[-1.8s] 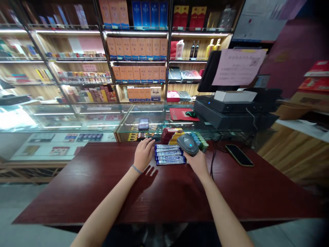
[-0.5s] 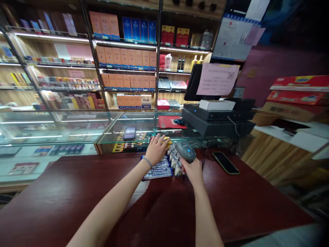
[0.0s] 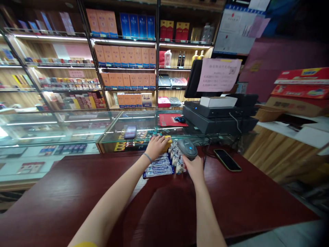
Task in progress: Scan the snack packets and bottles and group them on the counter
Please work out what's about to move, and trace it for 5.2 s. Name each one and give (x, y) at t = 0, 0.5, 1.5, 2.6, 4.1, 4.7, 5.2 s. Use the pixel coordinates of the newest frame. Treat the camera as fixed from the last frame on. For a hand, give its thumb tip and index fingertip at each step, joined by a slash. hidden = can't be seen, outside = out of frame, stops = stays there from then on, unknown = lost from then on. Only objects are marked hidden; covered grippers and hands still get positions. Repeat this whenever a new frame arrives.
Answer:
gray handheld barcode scanner: (187, 149) (168, 147) (135, 164) (134, 160) (183, 154) (189, 156) (165, 162)
red and yellow snack packet: (167, 139) (129, 146) (113, 155) (89, 160) stops
red and yellow snack packet: hidden hidden hidden hidden (163, 139) (163, 141) (129, 152)
left hand: (163, 144)/(169, 138) (124, 144)/(124, 143) (111, 159)/(109, 159) (89, 163)/(92, 163) (163, 148)/(166, 140) (163, 147)/(166, 142) (127, 155)/(124, 155)
right hand: (183, 155)/(183, 157) (163, 156)/(164, 157) (136, 172)/(136, 162) (132, 169)/(135, 159) (178, 162)/(179, 157) (184, 163)/(186, 161) unknown

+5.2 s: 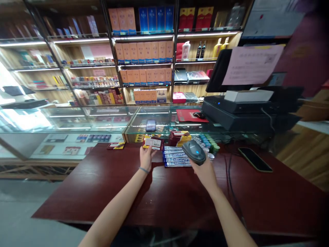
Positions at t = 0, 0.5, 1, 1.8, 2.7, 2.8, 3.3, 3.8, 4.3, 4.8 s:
gray handheld barcode scanner: (189, 153) (166, 156) (165, 158) (154, 152) (159, 142) (160, 141) (173, 142) (191, 139) (197, 135) (211, 135)
red and yellow snack packet: (153, 143) (141, 146) (140, 146) (116, 146) stops
left hand: (152, 145)/(149, 145) (139, 148)/(137, 149) (138, 148)/(135, 149) (113, 146)/(116, 146) (120, 147)/(121, 143) (121, 146)/(122, 142) (142, 142)/(144, 138) (172, 140)/(176, 134) (179, 140)/(184, 135) (180, 140)/(184, 137)

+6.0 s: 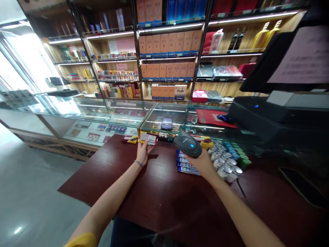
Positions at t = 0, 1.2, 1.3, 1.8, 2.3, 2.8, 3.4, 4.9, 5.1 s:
gray handheld barcode scanner: (188, 145) (166, 155) (165, 154) (166, 154) (165, 155) (180, 142) (232, 134) (179, 144) (176, 145)
red and yellow snack packet: (149, 139) (135, 135) (134, 136) (134, 140) (133, 138) (130, 138) stops
red and yellow snack packet: hidden hidden hidden hidden hidden hidden (209, 140) (148, 140) (146, 139)
left hand: (149, 141)/(146, 139) (135, 139)/(135, 137) (131, 140)/(133, 136) (132, 145)/(135, 140) (136, 145)/(135, 138) (145, 142)/(146, 137) (199, 147)/(206, 141) (147, 141)/(144, 141) (145, 141)/(143, 142)
right hand: (185, 154)/(184, 149) (167, 164)/(167, 156) (166, 163)/(166, 155) (166, 162)/(166, 155) (166, 163)/(165, 155) (179, 151)/(179, 143) (228, 144)/(233, 145) (177, 153)/(178, 147) unknown

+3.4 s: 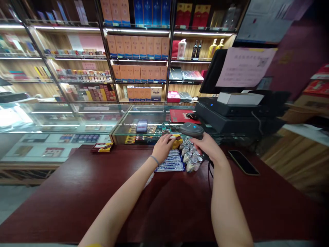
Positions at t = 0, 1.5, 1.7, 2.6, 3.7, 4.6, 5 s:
gray handheld barcode scanner: (192, 130) (151, 145) (148, 148) (136, 156) (136, 154) (188, 134) (197, 141)
red and yellow snack packet: (175, 138) (124, 146) (123, 146) (115, 145) (107, 145) (102, 146) (102, 146)
red and yellow snack packet: hidden hidden hidden hidden hidden (168, 138) (177, 139)
left hand: (170, 145)/(175, 139) (119, 148)/(117, 148) (117, 148)/(116, 149) (110, 148)/(108, 150) (107, 150)/(108, 147) (158, 144)/(162, 139) (175, 145)/(179, 139)
right hand: (189, 140)/(193, 139) (150, 155)/(150, 149) unknown

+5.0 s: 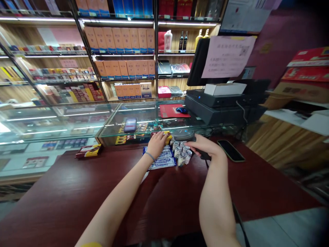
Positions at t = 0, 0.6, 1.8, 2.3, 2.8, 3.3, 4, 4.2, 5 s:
gray handheld barcode scanner: (184, 136) (184, 132) (123, 157) (125, 157) (124, 155) (124, 155) (127, 154) (128, 149) (182, 122)
red and yellow snack packet: (166, 135) (162, 136) (101, 150) (100, 150) (88, 147) stops
left hand: (164, 141)/(168, 134) (156, 140)/(161, 136) (102, 152)/(99, 151) (101, 151)/(99, 152) (89, 150)/(88, 151) (86, 154)/(91, 151) (95, 155)/(93, 148) (96, 155)/(91, 145) (156, 144)/(161, 137)
right hand: (183, 144)/(192, 147) (182, 141)/(189, 141) (123, 167)/(125, 157) (124, 167)/(126, 158) (123, 165)/(125, 157) (123, 164)/(126, 156) (125, 163)/(128, 156) (126, 159)/(129, 151) (176, 131)/(183, 134)

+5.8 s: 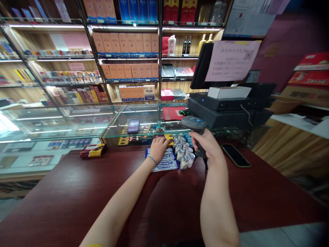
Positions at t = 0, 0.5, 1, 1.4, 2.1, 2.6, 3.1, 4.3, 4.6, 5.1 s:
gray handheld barcode scanner: (194, 124) (180, 124) (152, 132) (133, 150) (131, 154) (130, 154) (130, 154) (172, 127) (190, 123) (197, 123)
red and yellow snack packet: (167, 138) (149, 139) (117, 146) (113, 149) (111, 149) (84, 146) (92, 148) stops
left hand: (167, 145)/(170, 142) (143, 143)/(145, 139) (115, 149)/(111, 148) (112, 151)/(108, 153) (111, 151)/(108, 152) (82, 149)/(83, 147) (96, 154)/(98, 151) (141, 143)/(141, 138) (163, 142)/(162, 137) (169, 145)/(173, 141)
right hand: (189, 133)/(193, 138) (174, 133)/(181, 138) (149, 142)/(153, 141) (133, 158)/(136, 150) (131, 163)/(134, 155) (130, 163)/(132, 156) (130, 163)/(132, 155) (168, 135)/(173, 135) (185, 132)/(189, 132) (192, 131)/(196, 132)

